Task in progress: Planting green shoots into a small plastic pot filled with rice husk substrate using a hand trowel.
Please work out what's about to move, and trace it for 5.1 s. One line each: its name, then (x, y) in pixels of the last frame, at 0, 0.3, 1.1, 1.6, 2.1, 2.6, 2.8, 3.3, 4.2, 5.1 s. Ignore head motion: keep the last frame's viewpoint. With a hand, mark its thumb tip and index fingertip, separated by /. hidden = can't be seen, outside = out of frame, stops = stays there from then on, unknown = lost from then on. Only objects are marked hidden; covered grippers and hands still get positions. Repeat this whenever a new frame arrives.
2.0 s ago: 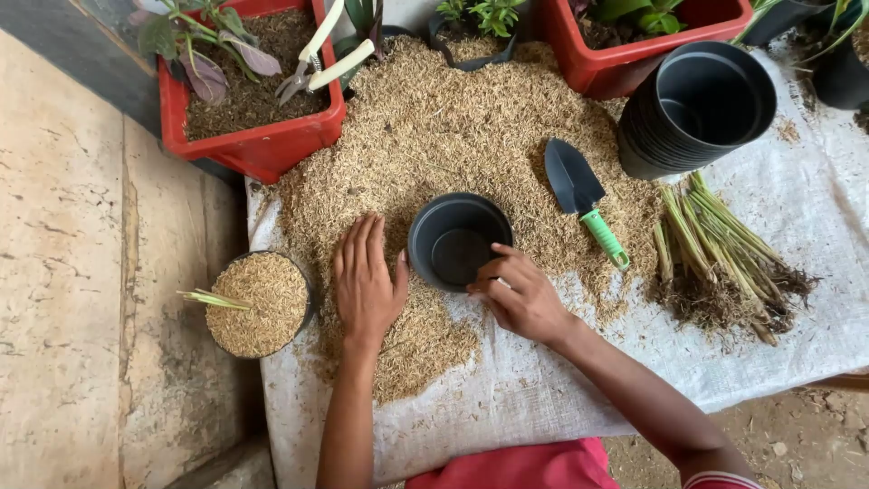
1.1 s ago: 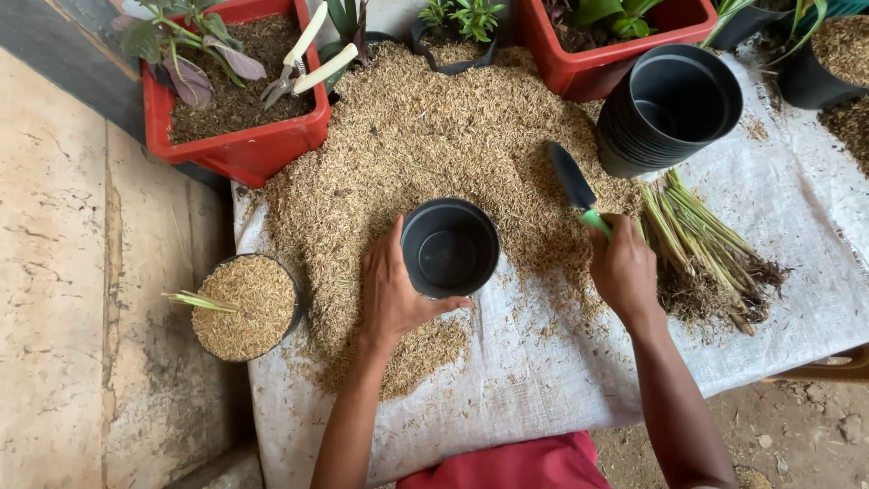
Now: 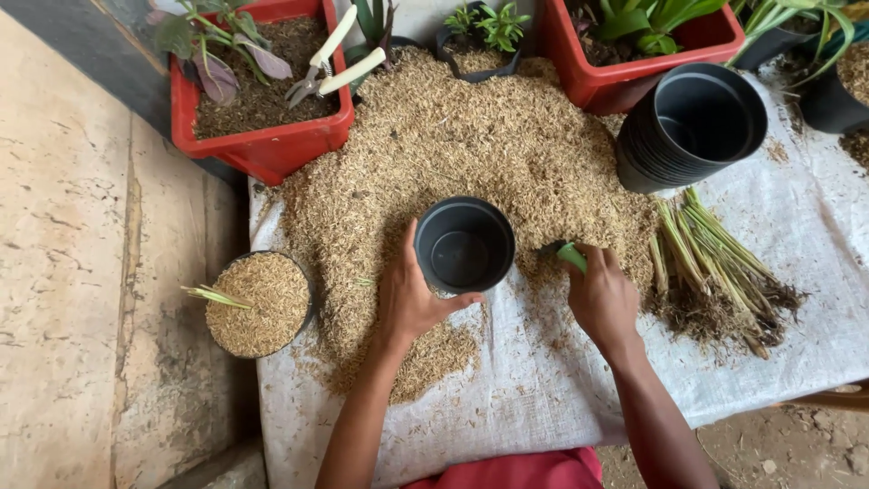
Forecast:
hand trowel with green handle: (557, 249) (573, 250) (523, 242) (523, 254) (612, 300) (576, 285) (563, 272) (554, 258) (547, 187) (565, 185)
left hand: (485, 294)/(419, 220) (482, 291)/(416, 219) (479, 286)/(409, 219) (475, 288)/(402, 216) (473, 284)/(404, 215) (476, 286)/(403, 216) (476, 287)/(404, 216) (480, 286)/(407, 217) (477, 287)/(409, 203) (470, 286)/(404, 206)
right hand: (569, 260)/(578, 247) (593, 264)/(600, 250) (549, 261)/(549, 243) (552, 263)/(548, 243) (641, 323)/(639, 308) (596, 316)/(603, 292) (578, 300)/(582, 278) (568, 279)/(568, 260) (583, 213)/(588, 192) (561, 193)/(539, 170)

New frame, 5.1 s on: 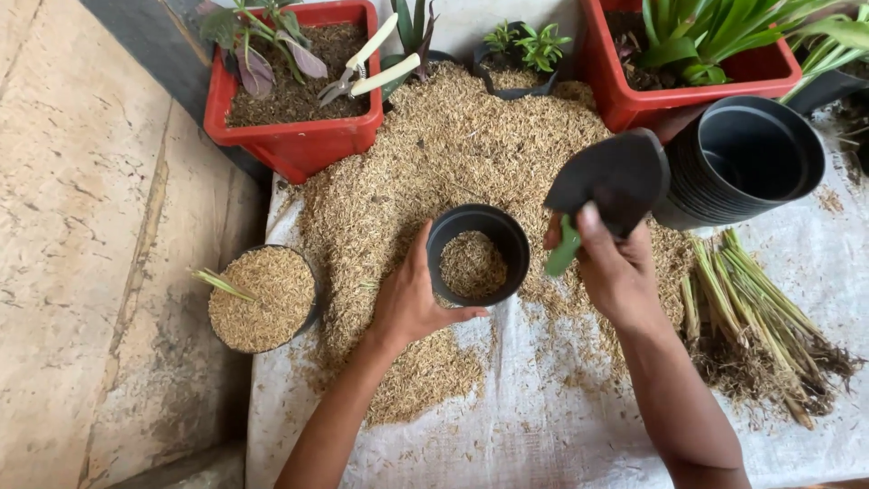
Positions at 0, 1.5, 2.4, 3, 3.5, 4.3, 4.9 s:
hand trowel with green handle: (595, 204) (497, 225) (505, 242) (505, 248) (499, 243) (484, 240) (504, 247)
right hand: (590, 212)/(568, 189) (515, 222)/(519, 213) (522, 234)/(509, 218) (527, 239)/(520, 222) (520, 237)/(516, 225) (508, 238)/(498, 228) (526, 240)/(506, 222)

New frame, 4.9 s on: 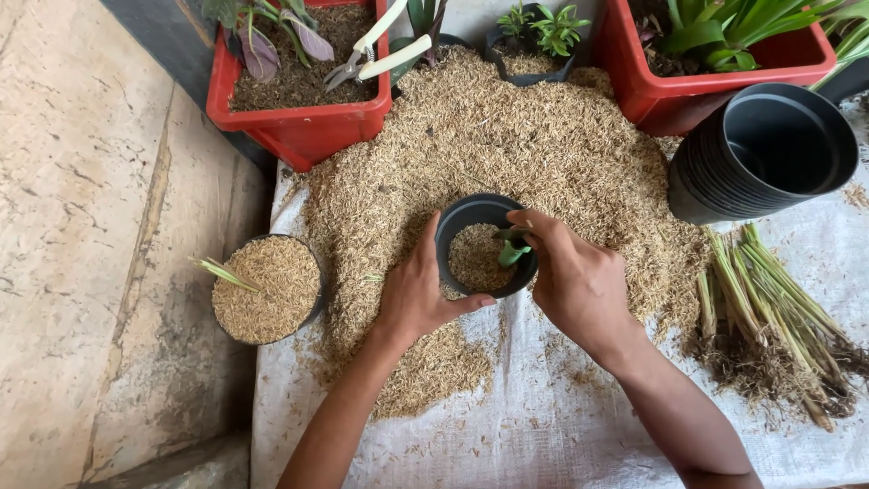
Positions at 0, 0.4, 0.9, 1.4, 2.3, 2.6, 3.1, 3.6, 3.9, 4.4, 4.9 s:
hand trowel with green handle: (515, 240) (472, 242) (595, 197) (610, 284) (558, 233) (565, 195) (533, 226) (526, 243) (510, 253) (481, 259) (484, 244)
right hand: (537, 233)/(517, 214) (482, 259)/(484, 239) (619, 226)/(650, 166) (630, 301)/(621, 279) (583, 243)/(574, 210) (583, 216)/(577, 194) (522, 225)/(526, 218) (543, 237)/(552, 227) (532, 251)/(523, 240) (505, 260)/(515, 265) (511, 254)/(516, 263)

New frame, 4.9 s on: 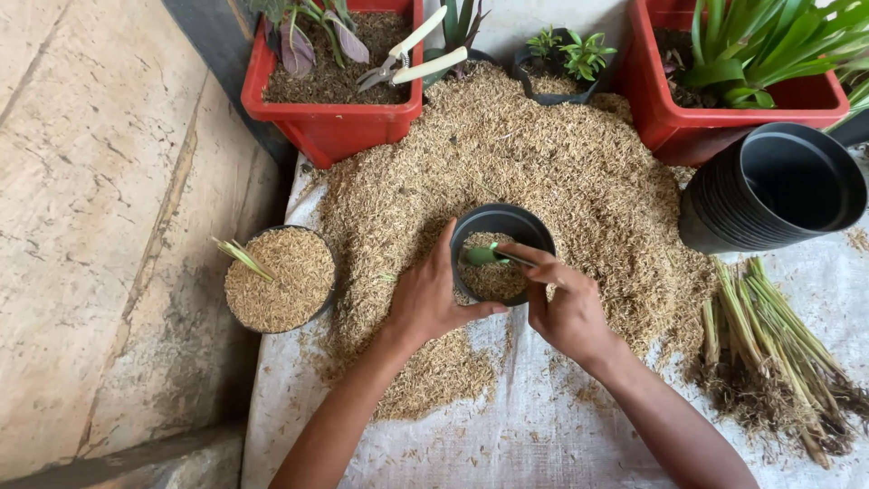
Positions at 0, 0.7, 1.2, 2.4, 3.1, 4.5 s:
hand trowel with green handle: (505, 254) (529, 244) (534, 258) (553, 255) (505, 270) (531, 238)
right hand: (530, 266)/(536, 275) (563, 255)/(549, 253) (564, 253)/(565, 251) (590, 248)/(571, 242) (537, 274)/(526, 270) (557, 260)/(542, 267)

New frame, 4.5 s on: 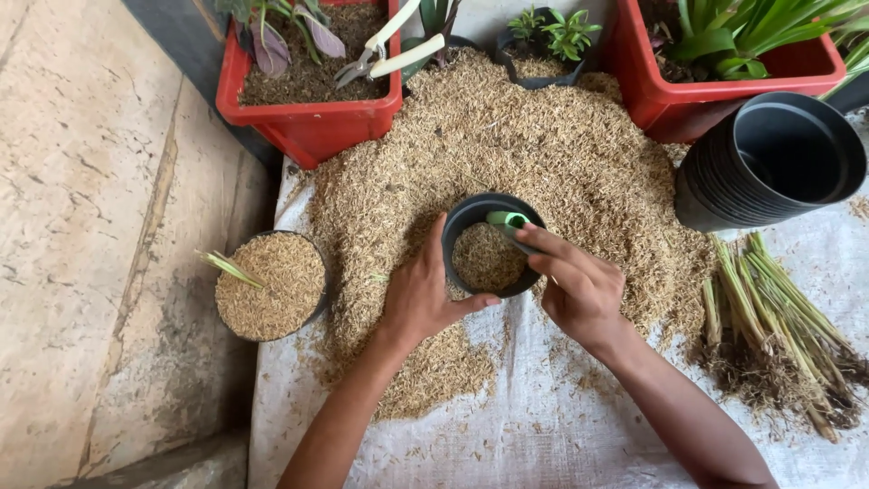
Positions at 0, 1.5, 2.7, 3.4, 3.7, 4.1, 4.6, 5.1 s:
hand trowel with green handle: (519, 230) (523, 262) (516, 247) (504, 246) (529, 244) (533, 240) (518, 246) (511, 253)
right hand: (547, 250)/(532, 258) (564, 260)/(541, 248) (544, 249)/(532, 246) (538, 250)/(531, 257) (570, 245)/(548, 234) (555, 237)/(570, 206) (540, 250)/(532, 234) (531, 254)/(521, 243)

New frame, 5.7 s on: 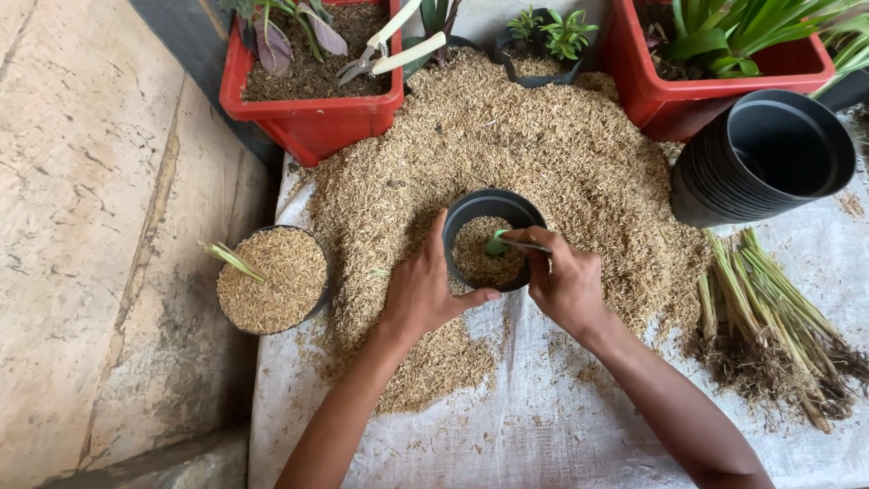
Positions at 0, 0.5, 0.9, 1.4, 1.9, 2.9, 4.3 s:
hand trowel with green handle: (511, 240) (513, 237) (532, 230) (654, 185) (575, 242) stops
green shoot with roots: hidden hidden hidden hidden hidden (847, 297) (491, 235)
right hand: (524, 240)/(514, 233) (529, 237)/(526, 231) (552, 226)/(557, 216) (684, 175)/(740, 137) (575, 201)/(588, 178) outside (486, 253)/(493, 249)

